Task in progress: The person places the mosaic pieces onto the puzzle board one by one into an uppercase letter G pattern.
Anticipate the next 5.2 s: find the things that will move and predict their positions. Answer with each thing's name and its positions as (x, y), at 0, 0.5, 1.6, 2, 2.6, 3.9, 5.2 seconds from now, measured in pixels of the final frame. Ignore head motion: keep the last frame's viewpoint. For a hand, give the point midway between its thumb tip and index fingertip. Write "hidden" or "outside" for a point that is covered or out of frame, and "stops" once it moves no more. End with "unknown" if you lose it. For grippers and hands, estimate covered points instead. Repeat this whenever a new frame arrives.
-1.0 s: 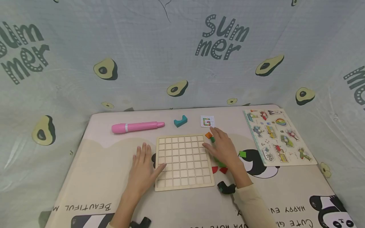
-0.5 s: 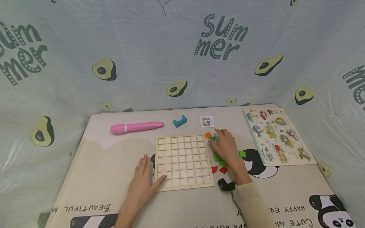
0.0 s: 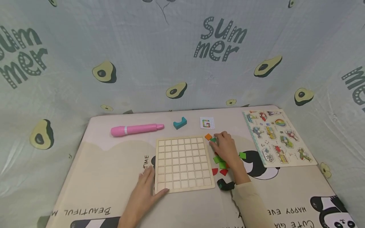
dark green quarter-circle tile: (214, 140) (214, 140) (214, 141) (211, 140) (199, 139) (172, 144) (167, 148)
right hand: (210, 139) (209, 141) (211, 142) (208, 141) (198, 139) (170, 143) (164, 146)

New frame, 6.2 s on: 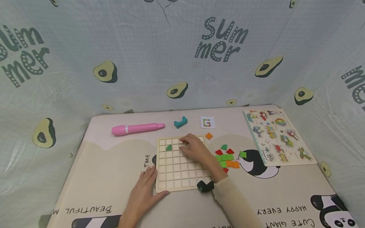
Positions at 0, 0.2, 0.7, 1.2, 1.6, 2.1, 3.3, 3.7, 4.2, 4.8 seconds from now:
light green square tile: (243, 154) (243, 154) (243, 154) (243, 154) (243, 154) (244, 154) (244, 154) (243, 152) (233, 141) (209, 136)
right hand: (177, 144) (182, 144) (194, 142) (212, 143) (223, 148) (235, 151) (240, 154) (240, 152) (229, 142) (207, 137)

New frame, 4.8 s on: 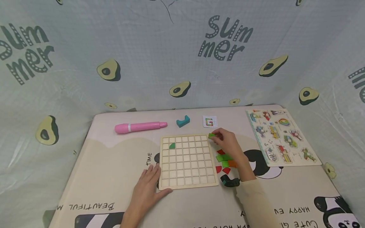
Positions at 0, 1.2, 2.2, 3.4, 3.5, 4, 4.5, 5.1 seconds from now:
light green square tile: (212, 136) (179, 144) stops
right hand: (209, 136) (177, 143) (177, 144) (197, 136) (200, 135) (209, 133) (211, 136) (207, 135)

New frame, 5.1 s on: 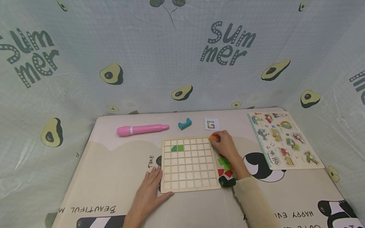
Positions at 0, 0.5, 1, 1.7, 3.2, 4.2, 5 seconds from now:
orange square tile: (213, 137) (204, 140) (195, 143) (188, 147) stops
right hand: (209, 138) (200, 140) (191, 143) (184, 147) (186, 146) (205, 145) (222, 148)

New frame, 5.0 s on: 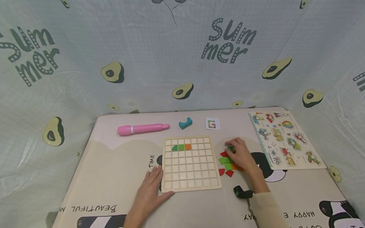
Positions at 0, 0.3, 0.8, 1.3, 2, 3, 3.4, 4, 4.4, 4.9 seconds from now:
dark green quarter-circle tile: (230, 149) (230, 149) (230, 149) (230, 149) (222, 143) (199, 145) (196, 145) stops
right hand: (223, 147) (227, 149) (227, 149) (227, 148) (221, 143) (198, 144) (194, 145) stops

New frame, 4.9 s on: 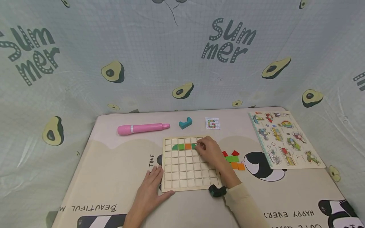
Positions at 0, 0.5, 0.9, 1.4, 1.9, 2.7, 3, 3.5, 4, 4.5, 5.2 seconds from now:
light green square tile: (229, 159) hidden hidden hidden (229, 158) (230, 157) (227, 154) (217, 150) (204, 149) (190, 150) (178, 152)
right hand: (194, 145) (205, 145) (213, 147) (222, 152) (226, 159) (226, 158) (224, 156) (216, 150) (203, 148) (189, 148) (177, 151)

